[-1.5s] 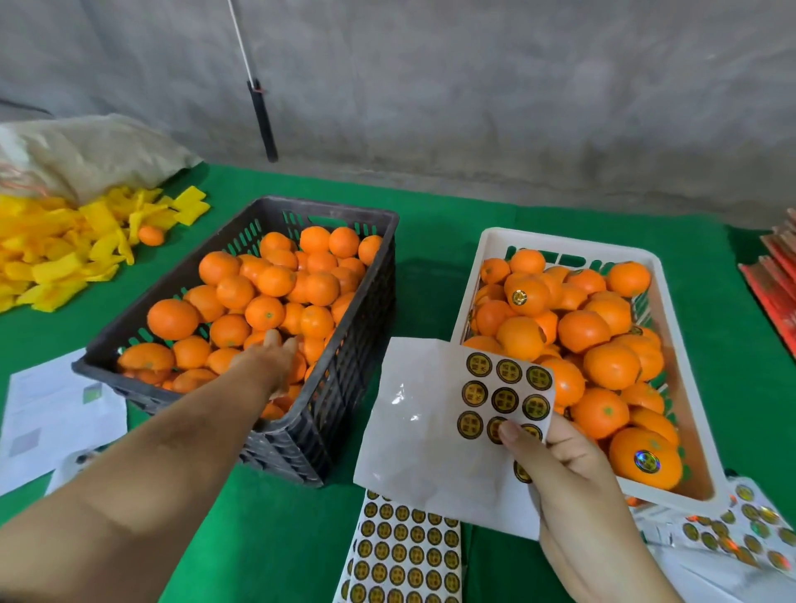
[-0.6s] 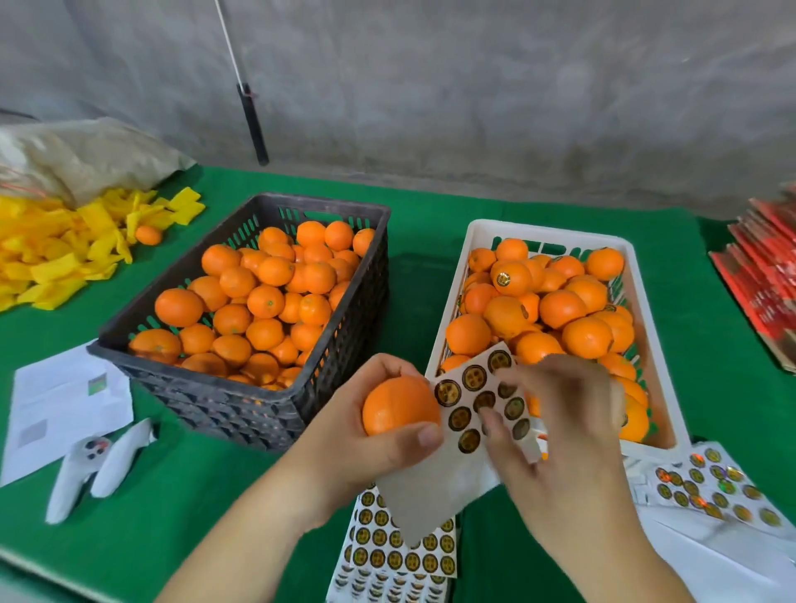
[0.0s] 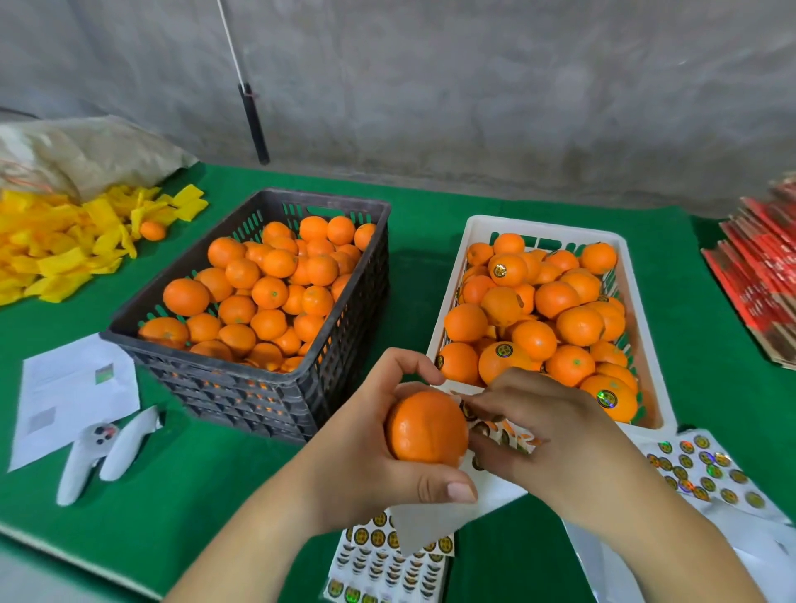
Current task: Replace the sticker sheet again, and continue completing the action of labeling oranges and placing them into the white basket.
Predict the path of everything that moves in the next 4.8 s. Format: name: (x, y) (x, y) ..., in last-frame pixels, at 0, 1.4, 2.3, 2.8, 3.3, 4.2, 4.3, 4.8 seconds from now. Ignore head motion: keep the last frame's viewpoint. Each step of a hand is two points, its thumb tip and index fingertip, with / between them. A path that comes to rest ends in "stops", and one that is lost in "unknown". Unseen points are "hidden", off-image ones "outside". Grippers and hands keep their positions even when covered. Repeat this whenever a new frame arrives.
partly used sticker sheet: (466, 485) (448, 418) (441, 375) (434, 390) (426, 405) (472, 394) (470, 396) (472, 464)
orange: (427, 429) (539, 353) (571, 381) stops
orange: hidden hidden hidden hidden hidden (395, 366) (403, 374) (419, 408)
left hand: (471, 487)/(433, 367) (421, 395)/(411, 368) (312, 304)/(314, 287) unknown
right hand: (468, 435)/(463, 411) (514, 386)/(550, 324) (477, 363)/(477, 336) unknown

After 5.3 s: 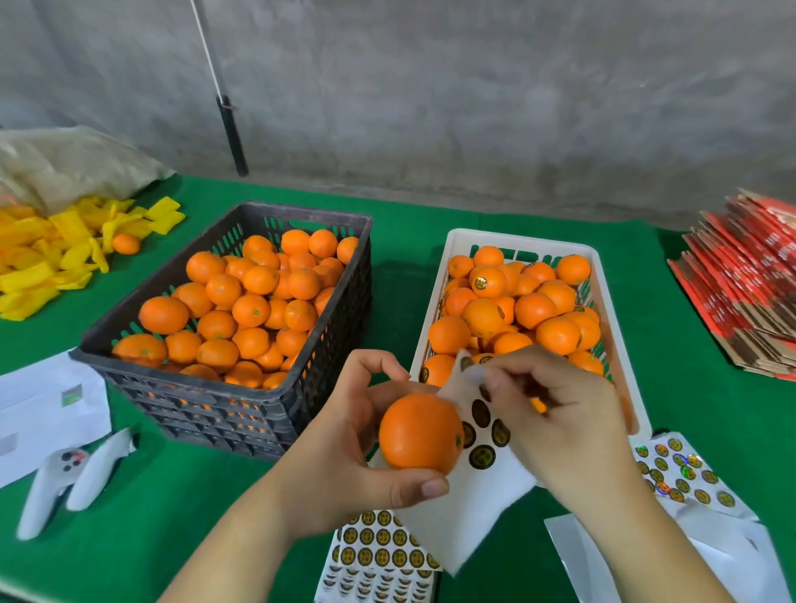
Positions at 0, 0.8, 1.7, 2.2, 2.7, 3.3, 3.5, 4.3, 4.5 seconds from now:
partly used sticker sheet: (473, 475) (473, 453) (431, 383) (426, 384) (421, 385) (435, 462) (448, 504) (428, 512) (451, 524)
orange: (420, 434) (525, 339) (549, 249) stops
orange: hidden hidden hidden hidden hidden (411, 409) (433, 447) (423, 434) (445, 446)
left hand: (445, 472)/(406, 375) (446, 453)/(441, 386) (281, 360)/(286, 343) unknown
right hand: (489, 370)/(483, 376) (489, 365)/(540, 295) (476, 386)/(461, 367) unknown

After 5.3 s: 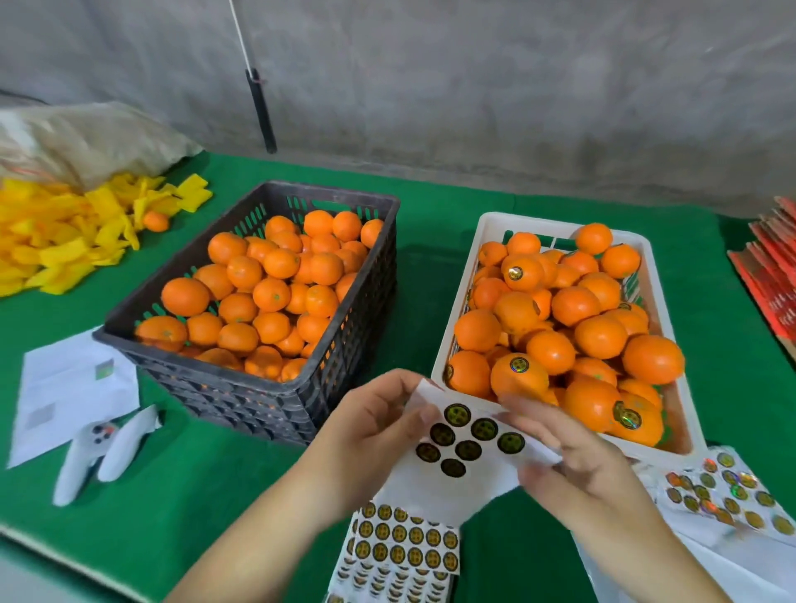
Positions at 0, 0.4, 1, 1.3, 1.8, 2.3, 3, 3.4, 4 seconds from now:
partly used sticker sheet: (463, 454) (445, 418) (467, 393) (470, 412) (499, 461) (493, 554) (530, 436) (511, 401) (461, 540)
orange: hidden hidden hidden (352, 299) (423, 465) (420, 495) (433, 479) (437, 494) (576, 340)
left hand: (434, 408)/(445, 407) (329, 293)/(341, 281) (336, 315)/(320, 288) (375, 287)/(367, 275) (456, 486)/(461, 425) (469, 535)/(464, 456) (427, 421)/(461, 433) (443, 432)/(462, 436) (404, 472)/(414, 486)
right hand: (507, 459)/(496, 408) (494, 421)/(483, 394) (528, 390)/(519, 373) (538, 399)/(519, 378) (525, 439)/(524, 414) (487, 482)/(479, 507) (467, 472)/(457, 449) (431, 557)/(447, 470) (556, 362)/(595, 314)

